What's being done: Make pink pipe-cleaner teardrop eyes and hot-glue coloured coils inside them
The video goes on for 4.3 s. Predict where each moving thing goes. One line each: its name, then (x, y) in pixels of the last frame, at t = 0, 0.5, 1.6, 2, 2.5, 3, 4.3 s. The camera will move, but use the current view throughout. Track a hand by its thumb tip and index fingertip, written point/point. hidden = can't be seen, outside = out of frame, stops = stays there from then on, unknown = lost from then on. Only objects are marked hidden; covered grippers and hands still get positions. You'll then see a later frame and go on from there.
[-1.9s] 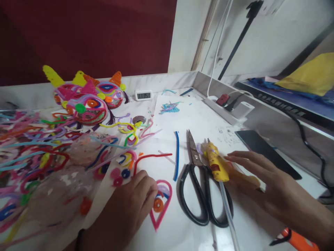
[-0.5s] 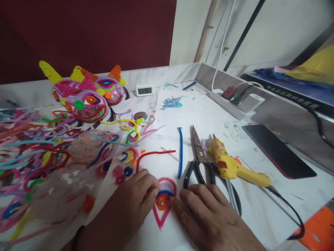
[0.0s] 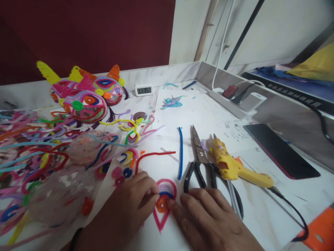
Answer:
left hand: (152, 193)/(155, 201) (152, 193)/(155, 203) (150, 198)/(152, 205) (151, 196)/(155, 204) (153, 196)/(160, 208) (154, 196)/(160, 208) (153, 196)/(159, 205)
right hand: (185, 212)/(175, 209) (182, 209)/(171, 206) (177, 209)/(170, 204) (179, 207)/(171, 206) (179, 208)/(172, 207) (185, 212)/(174, 213) (183, 210)/(172, 210)

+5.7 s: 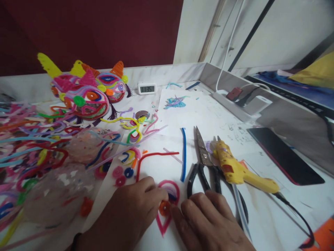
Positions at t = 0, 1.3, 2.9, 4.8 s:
white paper sheet with torn hole: (171, 231) (171, 231) (171, 231) (185, 250)
left hand: (155, 198)/(162, 208) (156, 198)/(162, 209) (149, 186)/(171, 180) outside/(141, 206)
right hand: (186, 211)/(174, 215) (185, 212)/(178, 219) outside/(252, 237) unknown

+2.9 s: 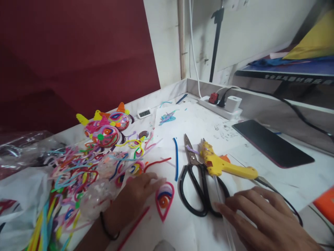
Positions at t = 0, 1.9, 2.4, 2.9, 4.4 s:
yellow hot glue gun: (218, 164) hidden (218, 140) (225, 145) (225, 145)
black-handled scissors: (196, 167) (196, 167) (196, 167) (196, 167) (185, 170)
straight pink pipe cleaner: (134, 227) (134, 227) (134, 227) (107, 222) (137, 219)
white paper sheet with torn hole: (172, 220) (174, 225) (167, 228) (165, 235) (165, 235)
left hand: (149, 186)/(165, 180) outside/(148, 203) (151, 250)/(141, 198) (116, 213)/(117, 198) (134, 221)/(137, 229)

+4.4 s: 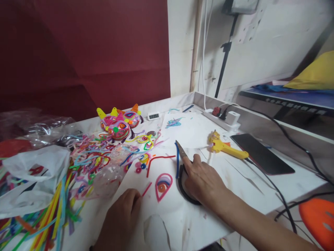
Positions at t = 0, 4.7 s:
black-handled scissors: (186, 166) (205, 168)
straight pink pipe cleaner: (145, 191) (171, 127)
left hand: (140, 198)/(140, 206) (157, 141)/(155, 143)
right hand: (194, 173)/(185, 163) (220, 185)/(220, 177)

